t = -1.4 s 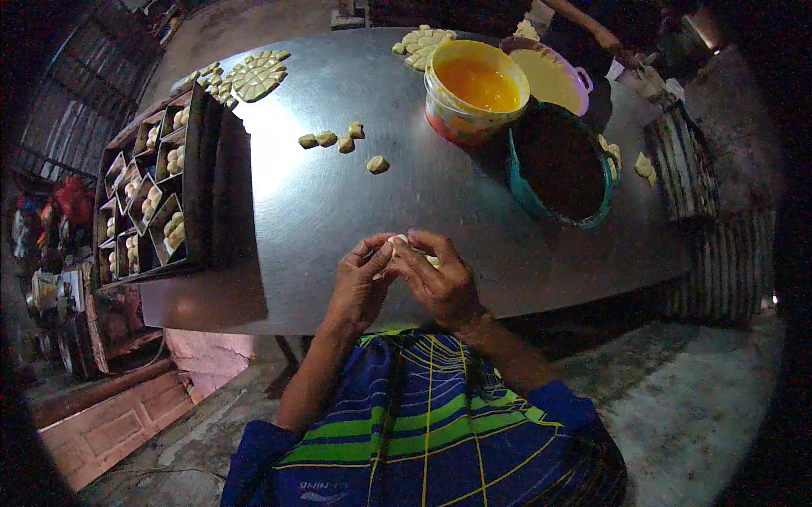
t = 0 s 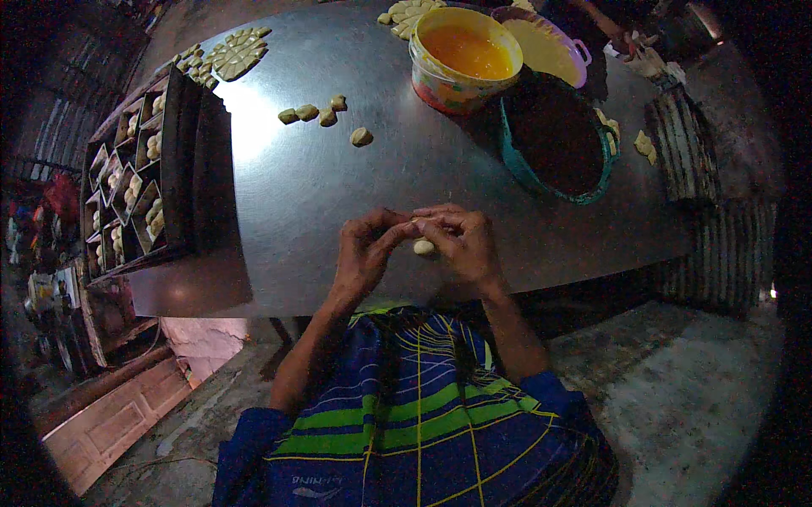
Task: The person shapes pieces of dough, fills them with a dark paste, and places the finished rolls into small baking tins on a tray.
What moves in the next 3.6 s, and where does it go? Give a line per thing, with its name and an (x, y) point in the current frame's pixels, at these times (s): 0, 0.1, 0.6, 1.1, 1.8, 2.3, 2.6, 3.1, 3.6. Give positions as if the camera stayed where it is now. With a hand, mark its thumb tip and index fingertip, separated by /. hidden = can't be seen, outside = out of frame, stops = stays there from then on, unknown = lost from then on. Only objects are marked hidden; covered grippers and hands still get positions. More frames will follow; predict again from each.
pale filled dough ball: (417, 224) (420, 224) (431, 236) (444, 233) (451, 230) (457, 228) stops
small pale dough piece: (360, 137) (360, 137) (360, 137) (358, 137) (425, 185) (508, 200) (557, 212) (548, 181) (563, 189)
left hand: (410, 225)/(409, 224) (416, 226)/(414, 219) (426, 227)/(416, 195) (363, 139)/(348, 132) (402, 184)/(403, 177) (508, 270)/(504, 244) (505, 232)/(510, 227) (430, 230)/(431, 236) (428, 226)/(431, 232)
right hand: (419, 226)/(418, 221) (427, 223)/(427, 222) (448, 238)/(445, 228) (459, 225)/(459, 216) (423, 192)/(423, 183) (494, 262)/(477, 250) (559, 221)/(552, 202) (557, 186)/(544, 177) (559, 192)/(550, 184)

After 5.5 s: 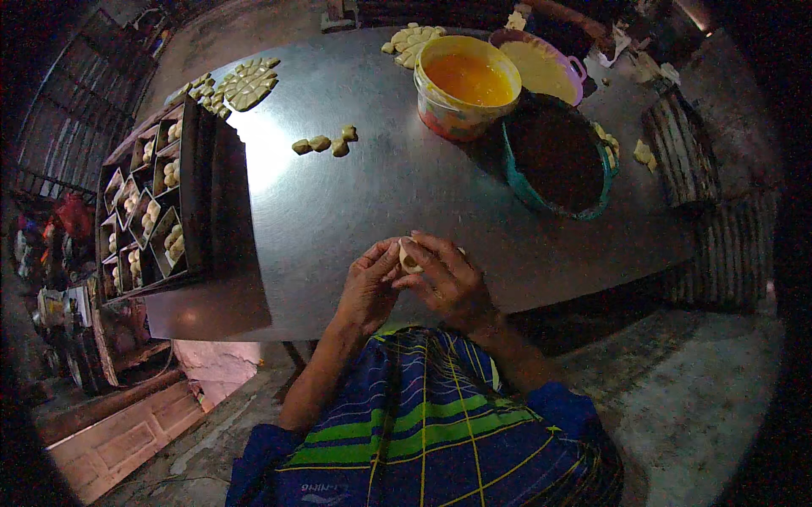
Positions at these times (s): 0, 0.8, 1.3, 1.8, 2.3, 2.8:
small pale dough piece: (410, 256) (413, 254) (430, 258) (438, 252) (461, 275) (459, 267)
left hand: (392, 247)/(404, 243) (401, 245)/(411, 243) (419, 260)/(423, 255) (443, 256)/(439, 236) (426, 250)/(419, 224) (431, 274)/(435, 251)
right hand: (418, 271)/(406, 245) (417, 270)/(412, 249) (424, 264)/(427, 248) (452, 251)/(450, 246) (462, 275)/(460, 267) (458, 275)/(455, 249)

